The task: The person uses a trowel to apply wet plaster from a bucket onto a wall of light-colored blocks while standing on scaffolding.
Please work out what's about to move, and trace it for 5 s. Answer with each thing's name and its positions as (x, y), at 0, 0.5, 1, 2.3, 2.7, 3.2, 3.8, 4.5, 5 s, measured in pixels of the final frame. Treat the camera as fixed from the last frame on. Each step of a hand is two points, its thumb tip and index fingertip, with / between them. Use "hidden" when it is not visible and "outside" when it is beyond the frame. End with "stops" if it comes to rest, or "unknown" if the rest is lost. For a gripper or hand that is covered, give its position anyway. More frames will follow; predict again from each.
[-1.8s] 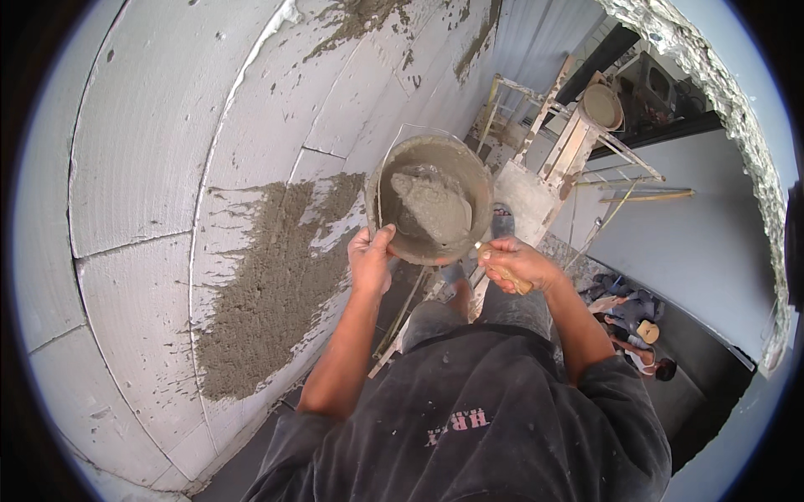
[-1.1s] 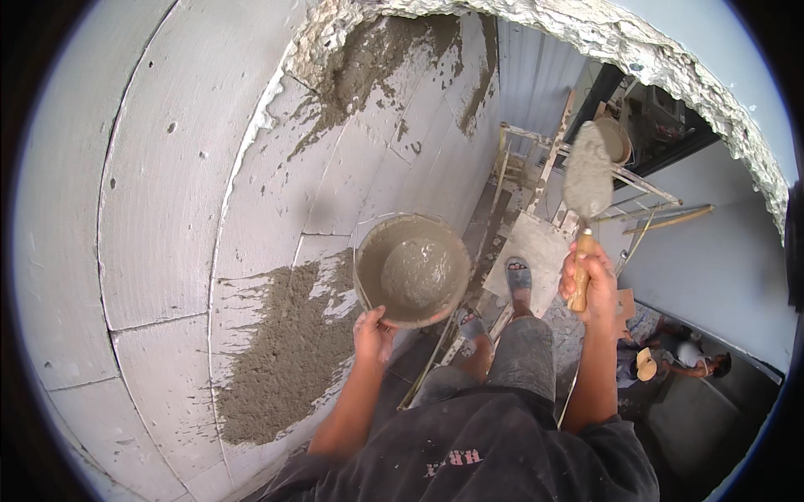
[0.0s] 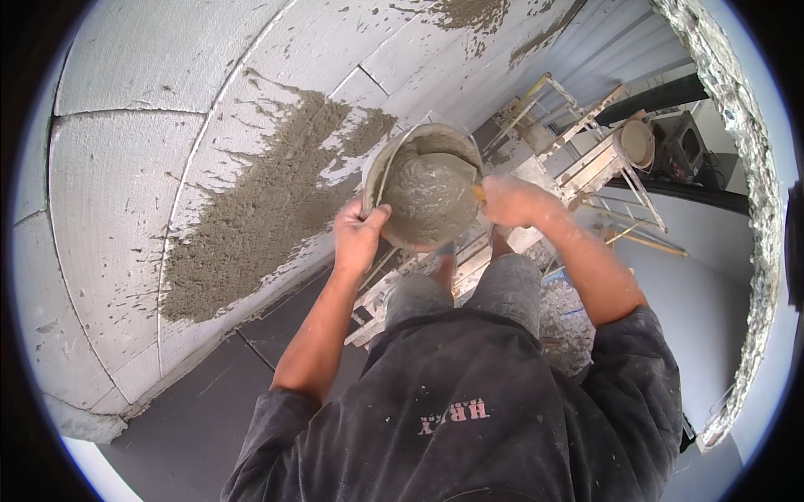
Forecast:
plaster bucket with wire handle: (423, 187) (465, 151) (457, 158) (442, 187) (461, 181) (494, 149) (404, 210) (393, 235) (444, 166)
wooden-handled trowel: (462, 179) (483, 192) (570, 161) (480, 171) (468, 218) (510, 187) (594, 202) (435, 230) (483, 151)
left hand: (385, 210)/(386, 210) (420, 168)/(422, 169) (411, 180)/(410, 178) (402, 200)/(400, 199) (414, 182)/(410, 186) (451, 160)/(449, 164) (373, 232)/(372, 228) (366, 264)/(365, 264) (408, 183)/(406, 184)
right hand: (485, 206)/(489, 199) (500, 233)/(496, 235) (571, 209)/(565, 201) (513, 204)/(517, 202) (501, 250)/(498, 250) (520, 227)/(517, 225) (565, 216)/(568, 216) (466, 258)/(466, 251) (512, 183)/(507, 181)

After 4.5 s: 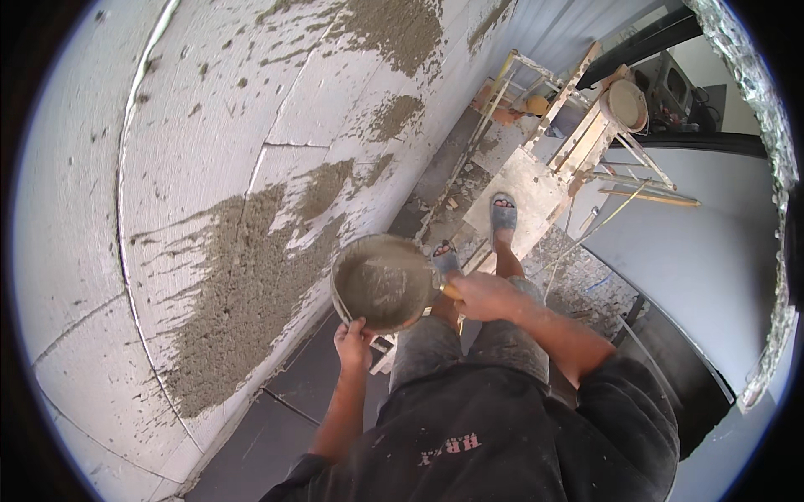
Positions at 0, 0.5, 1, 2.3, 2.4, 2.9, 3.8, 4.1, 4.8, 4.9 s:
plaster bucket with wire handle: (382, 284) (408, 216) (433, 193) (352, 301) (345, 322) (392, 262) (418, 212) (436, 183) (385, 235) (371, 255)
wooden-handled trowel: (421, 279) (452, 184) (447, 245) (438, 112) (362, 103) (445, 246) (438, 251) (460, 218) (583, 179) (597, 182)
left hand: (361, 321)/(360, 320) (371, 248)/(371, 247) (381, 221)/(382, 221) (335, 335)/(330, 328) (334, 350)/(331, 344) (358, 287)/(360, 299) (370, 229)/(363, 243) (387, 212)/(386, 214) (354, 271)/(349, 268) (346, 291)/(338, 288)
right hand: (461, 303)/(460, 293) (493, 217)/(488, 213) (483, 287)/(478, 282) (413, 139)/(423, 132) (330, 163)/(339, 146) (478, 286)/(483, 271) (474, 290)/(475, 287) (480, 268)/(483, 266) (573, 226)/(572, 218) (575, 219)/(576, 212)

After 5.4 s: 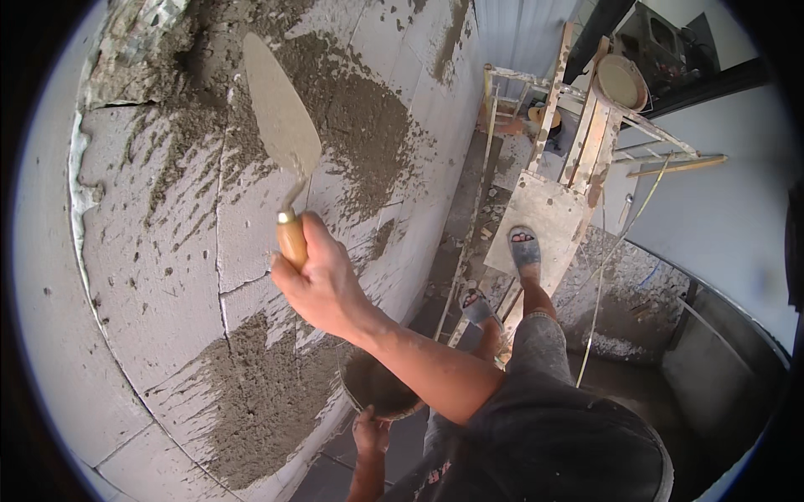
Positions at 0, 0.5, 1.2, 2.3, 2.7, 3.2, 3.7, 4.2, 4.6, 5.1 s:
plaster bucket with wire handle: (377, 387) (397, 336) (378, 322) (387, 339) (397, 354) (410, 292) (417, 258) (450, 208) (394, 327) (390, 363)
wooden-handled trowel: (298, 169) (443, 313) (407, 355) (618, 205) (330, 196) (449, 272) (444, 296) (528, 222) (648, 161) (363, 179)
left hand: (370, 408)/(371, 403) (370, 361)/(372, 361) (320, 359)/(323, 349) (362, 374)/(359, 367) (376, 384)/(375, 378) (379, 328)/(379, 326) (371, 285)/(369, 295) (406, 240)/(406, 246) (363, 367)/(361, 365) (365, 398)/(367, 396)
right hand: (282, 258)/(290, 237) (490, 347)/(490, 332) (447, 388)/(452, 383) (586, 234)/(592, 228) (331, 268)/(334, 253) (488, 303)/(492, 286) (492, 334)/(487, 330) (551, 283)/(548, 274) (602, 194)/(607, 188) (366, 265)/(371, 249)

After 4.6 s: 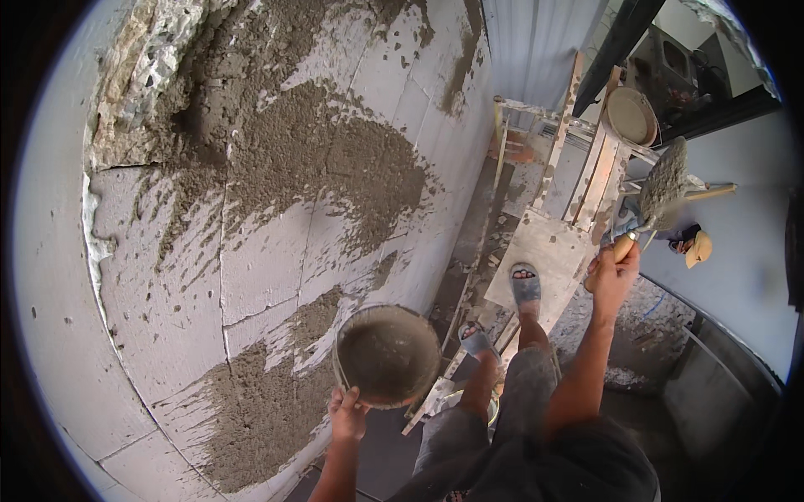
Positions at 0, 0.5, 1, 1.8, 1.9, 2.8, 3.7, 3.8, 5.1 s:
plaster bucket with wire handle: (387, 356) (382, 388) (402, 347) (419, 287) (433, 271) (352, 413) (293, 442) (283, 452) (364, 374)
wooden-handled trowel: (652, 213) (360, 227) (444, 309) (454, 338) (477, 324) (280, 305) (352, 422) (362, 407) (730, 272)
left hand: (355, 390)/(353, 389) (354, 419)/(356, 417) (374, 367)/(368, 372) (361, 318)/(360, 324) (380, 299)/(377, 309) (328, 440)/(331, 433) (264, 443)/(261, 432) (260, 452)/(254, 437) (327, 406)/(332, 406)
right hand: (601, 246)/(608, 240) (358, 310)/(364, 293) (484, 334)/(484, 327) (478, 389)/(478, 384) (500, 379)/(498, 372) (280, 383)/(284, 364) (402, 471)/(428, 467) (418, 448)/(445, 440) (671, 315)/(670, 302)

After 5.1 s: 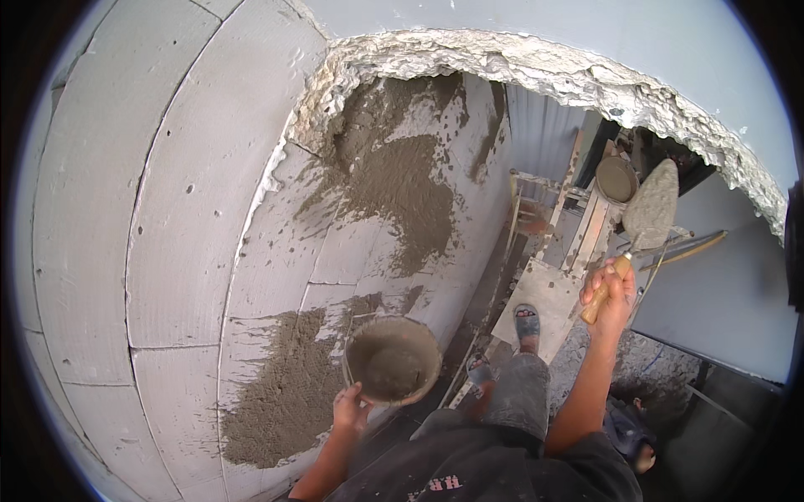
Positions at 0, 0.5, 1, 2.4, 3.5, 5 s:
plaster bucket with wire handle: (392, 361) (367, 409) (385, 372) (365, 328) (347, 425) (319, 364)
wooden-handled trowel: (638, 238) (306, 273) (407, 357) (383, 361) (281, 349) (375, 367)
left hand: (356, 386)/(360, 387) (345, 438)/(354, 429) (354, 373)/(357, 387) (314, 326)/(310, 350) (316, 438)/(320, 453) (287, 341)/(272, 358)
right hand: (602, 271)/(600, 264) (310, 338)/(321, 329) (444, 376)/(445, 368) (429, 392)/(416, 400) (305, 407)/(306, 385) (414, 385)/(416, 366)

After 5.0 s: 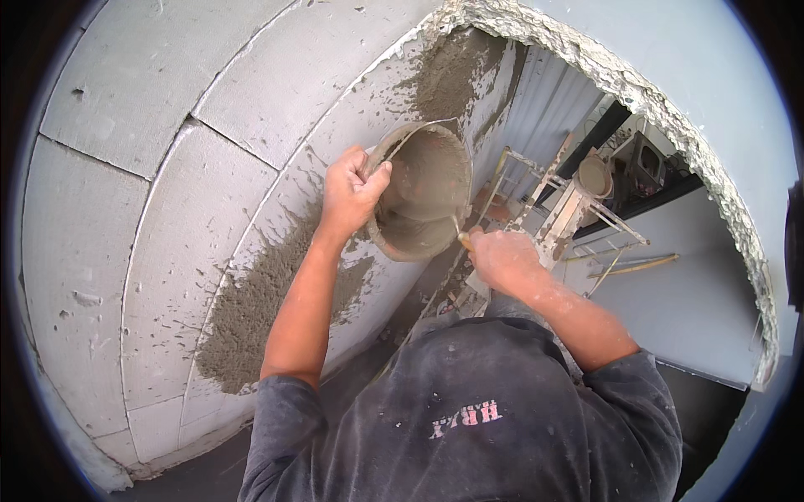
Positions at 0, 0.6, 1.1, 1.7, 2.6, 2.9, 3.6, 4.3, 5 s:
plaster bucket with wire handle: (418, 191) (432, 173) (440, 179) (478, 189) (433, 216) (366, 294) (380, 294) (424, 220) (430, 171)
wooden-handled trowel: (443, 222) (467, 179) (444, 232) (508, 221) (583, 180) (637, 206) (428, 235) (451, 216) (449, 209)
left hand: (390, 164)/(361, 182) (423, 167)/(387, 176) (398, 168)/(374, 187) (438, 177)/(422, 195) (397, 217)/(392, 232) (330, 304)/(331, 317) (344, 310)/(348, 320) (404, 210)/(392, 226) (420, 155)/(384, 162)
right hand: (482, 239)/(483, 224) (495, 198)/(505, 202) (479, 244)/(468, 263) (531, 244)/(517, 255) (573, 208)/(566, 204) (595, 190)/(597, 192) (442, 276)/(444, 259) (476, 252)/(476, 237) (472, 244)/(473, 222)

